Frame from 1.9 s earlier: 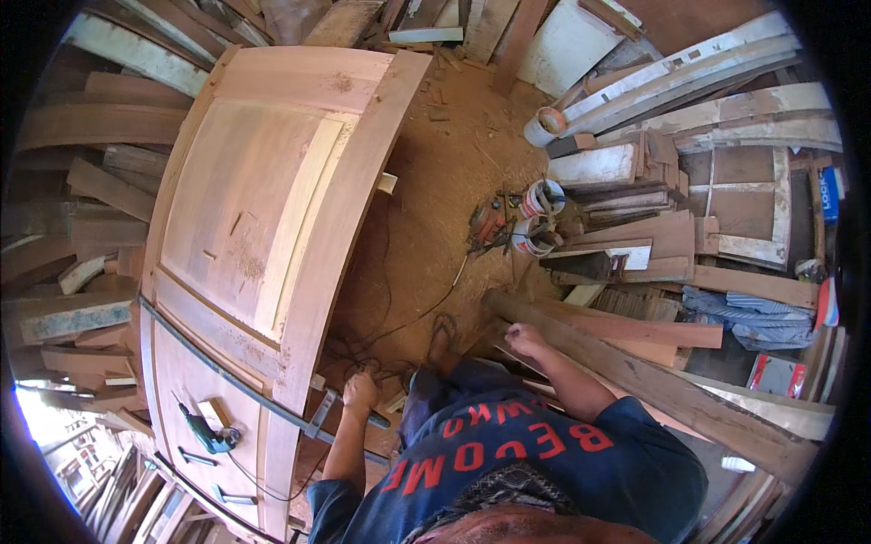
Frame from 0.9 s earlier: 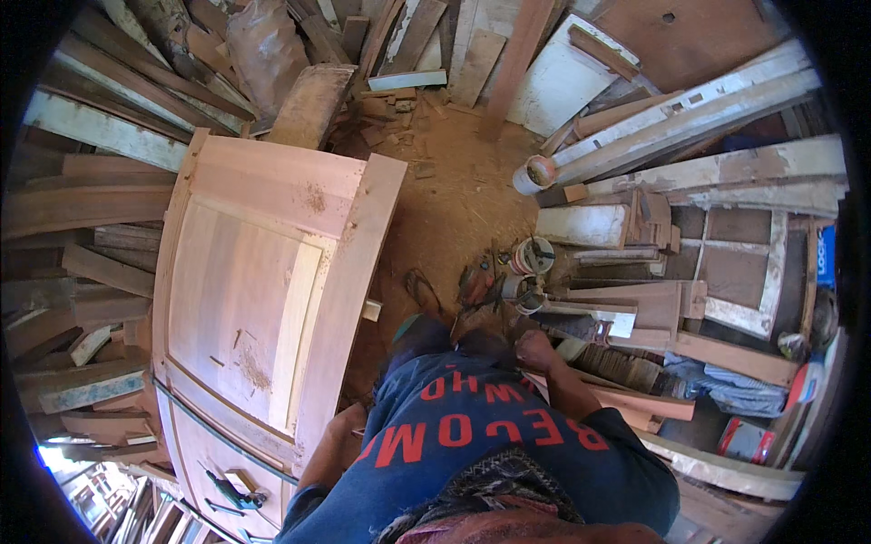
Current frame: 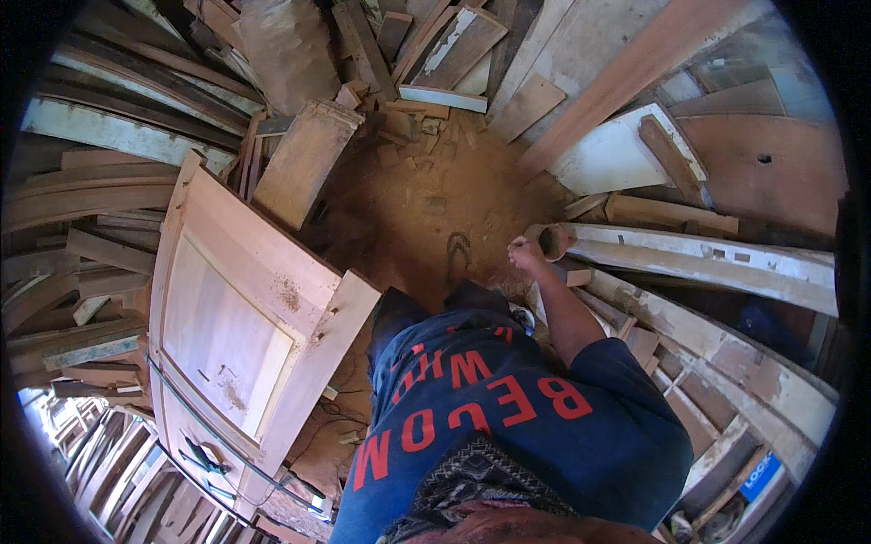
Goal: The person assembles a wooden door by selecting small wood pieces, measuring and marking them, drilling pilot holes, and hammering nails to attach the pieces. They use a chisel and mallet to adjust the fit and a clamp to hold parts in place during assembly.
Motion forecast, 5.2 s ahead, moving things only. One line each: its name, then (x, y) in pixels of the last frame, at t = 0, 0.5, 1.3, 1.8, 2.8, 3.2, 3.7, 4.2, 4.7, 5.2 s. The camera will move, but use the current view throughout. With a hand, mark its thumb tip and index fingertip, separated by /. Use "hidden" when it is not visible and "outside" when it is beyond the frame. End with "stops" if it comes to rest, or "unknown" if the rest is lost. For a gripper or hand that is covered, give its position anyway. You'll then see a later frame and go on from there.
small wooden block: hidden hidden hidden hidden (381, 106) (385, 79) (355, 93) (346, 132) (346, 161) (354, 175)
left hand: (399, 434)/(400, 426) (403, 402)/(405, 388) (292, 141)/(275, 145) (298, 134)/(286, 143) (299, 132)/(288, 142) (303, 134)/(290, 141) (301, 132)/(288, 140) (283, 129)/(298, 123) (299, 169)/(298, 157) (310, 175)/(316, 170)
right hand: (505, 247)/(507, 249) (532, 245)/(534, 248) (485, 163)/(488, 168) (419, 139)/(425, 138) (348, 87)/(356, 93) (368, 57)/(367, 65) (335, 38)/(315, 61) (321, 86)/(310, 84) (326, 122)/(319, 99) (344, 148)/(338, 128)

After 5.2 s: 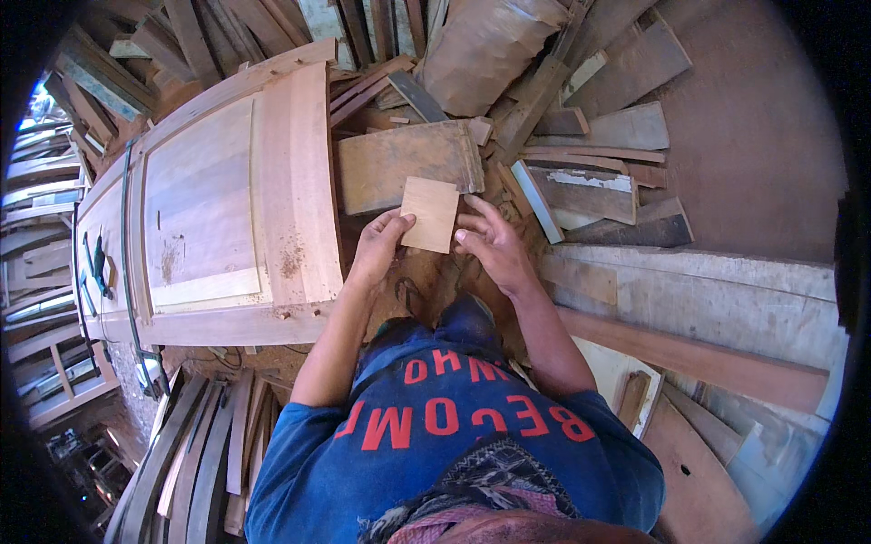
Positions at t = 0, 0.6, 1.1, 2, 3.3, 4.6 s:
small wooden block: (429, 215) (387, 179) (384, 176) (390, 177) hidden (287, 232)
left hand: (411, 217)/(417, 212) (395, 187)/(386, 186) (407, 172)/(393, 143) (406, 361)/(404, 368) (388, 400)/(395, 403) (339, 410)/(341, 408)
right hand: (459, 234)/(468, 202) (479, 278)/(482, 266) (516, 274)/(520, 269) (507, 275)/(508, 277) (368, 213)/(365, 200) (250, 257)/(257, 262)

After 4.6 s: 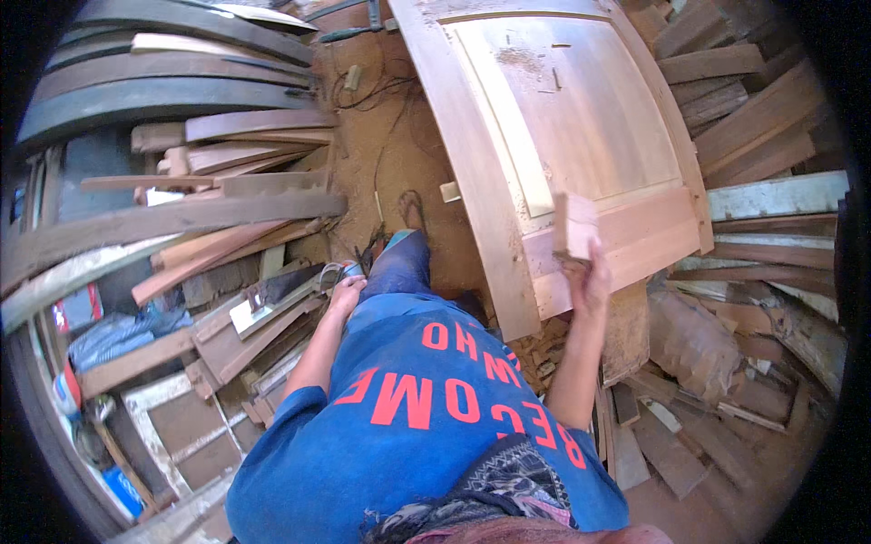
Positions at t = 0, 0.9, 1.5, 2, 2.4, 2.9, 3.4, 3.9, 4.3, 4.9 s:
small wooden block: (574, 227) (448, 90) (417, 91) (388, 76) (384, 59) (417, 11) outside outside outside outside
hatchet with wooden handle: outside outside outside outside outside outside outside outside outside (389, 244)
left hand: (363, 281)/(361, 277) (322, 187)/(322, 187) (351, 89)/(361, 95) (372, 52)/(387, 59) (374, 45)/(388, 58) (321, 43)/(327, 50) outside outside outside outside
right hand: (596, 238)/(578, 231) (452, 79)/(455, 88) (411, 80)/(419, 89) (377, 65)/(383, 78) (374, 51)/(379, 63) (415, 12)/(430, 12) outside outside outside (386, 230)/(387, 241)

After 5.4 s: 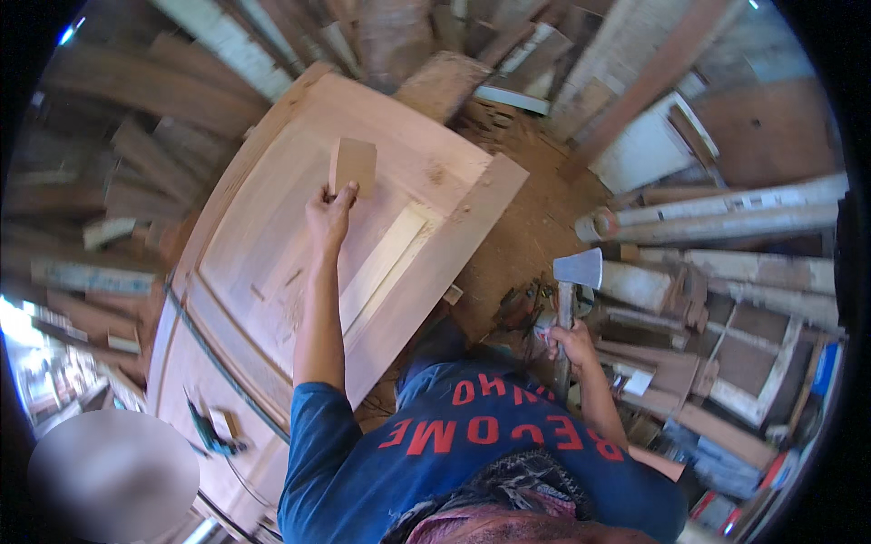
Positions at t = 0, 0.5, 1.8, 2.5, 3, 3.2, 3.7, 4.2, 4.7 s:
small wooden block: (354, 167) (415, 89) (408, 93) (405, 86) (390, 87) (394, 87) (406, 87) (419, 87) (419, 87)
hatchet with wooden handle: (568, 299) (560, 334) (569, 330) (536, 381) (506, 377) (493, 373) (510, 381) (531, 391) (607, 259)
left hand: (351, 184)/(343, 192) (411, 98)/(396, 96) (397, 109)/(363, 93) (389, 102)/(360, 88) (346, 102)/(333, 90) (323, 89)/(315, 81) (341, 72)/(332, 70) (346, 110)/(342, 107) (535, 229)/(547, 206)
right hand: (548, 330)/(553, 325) (543, 353)/(546, 360) (567, 330)/(566, 337) (533, 374)/(527, 382) (501, 365)/(498, 373) (489, 356)/(488, 364) (493, 352)/(495, 360) (530, 378)/(530, 380) (596, 258)/(593, 260)

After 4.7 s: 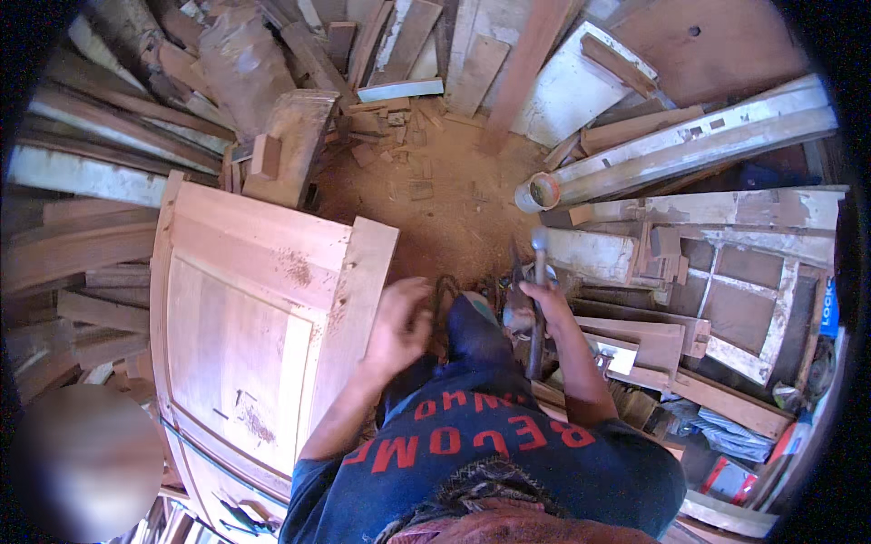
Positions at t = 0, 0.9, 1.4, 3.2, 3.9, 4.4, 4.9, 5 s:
hatchet with wooden handle: (539, 279) (430, 103) (438, 117) (221, 109) (205, 107) (221, 118) (288, 75) (322, 93)
chisel with frayed pale handle end: hidden (201, 154) (199, 136) (207, 147) (204, 149) (223, 151) (234, 106) (275, 84)
left hand: (419, 311)/(422, 283) (219, 125)/(201, 130) (216, 115)/(207, 122) (227, 127)/(214, 128) (216, 130)/(203, 131) (239, 134)/(229, 131) (253, 87)/(232, 76) (289, 79)/(269, 48)
right hand: (523, 286)/(521, 286) (433, 135)/(441, 128) (455, 145)/(458, 135) (241, 112)/(238, 103) (227, 108)/(225, 99) (247, 113)/(243, 111) (271, 83)/(272, 90) (282, 73)/(279, 81)

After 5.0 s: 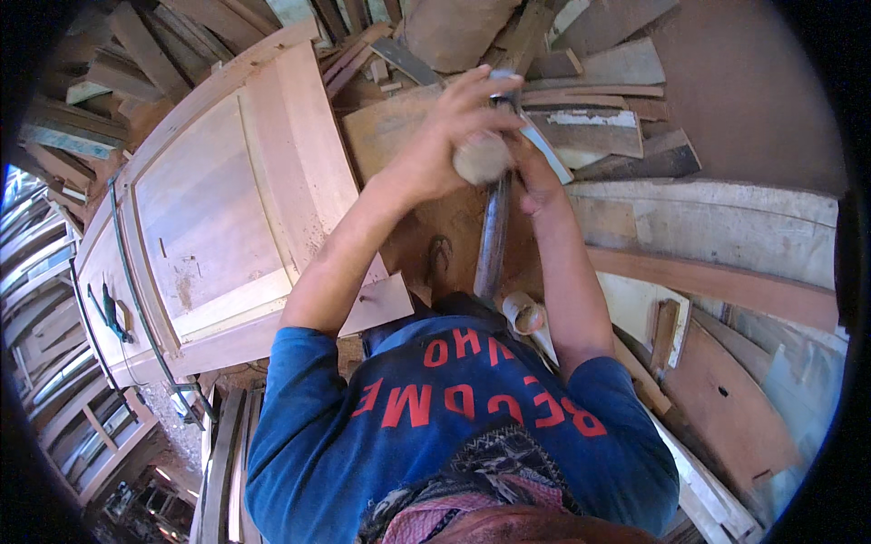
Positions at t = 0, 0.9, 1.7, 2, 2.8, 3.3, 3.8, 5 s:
small wooden block: (389, 130) (389, 130) (389, 130) (424, 203) (491, 231) (260, 320) (222, 364) (212, 467)
hatchet with wooden handle: (498, 190) (524, 293) (513, 234) (513, 234) hidden hidden hidden hidden
left hand: (495, 164)/(521, 124) (432, 171)/(438, 123) (409, 178)/(411, 134) (422, 173)/(425, 128) (441, 223)/(436, 203) (367, 451)/(366, 446) (409, 431)/(411, 427) (220, 469)/(219, 460)
right hand: (498, 134)/(487, 121) (506, 296)/(513, 289) (477, 224)/(486, 217) (423, 211)/(429, 203) (516, 243)/(491, 227) (290, 330)/(261, 305) (239, 356)/(212, 354) (208, 463)/(201, 470)

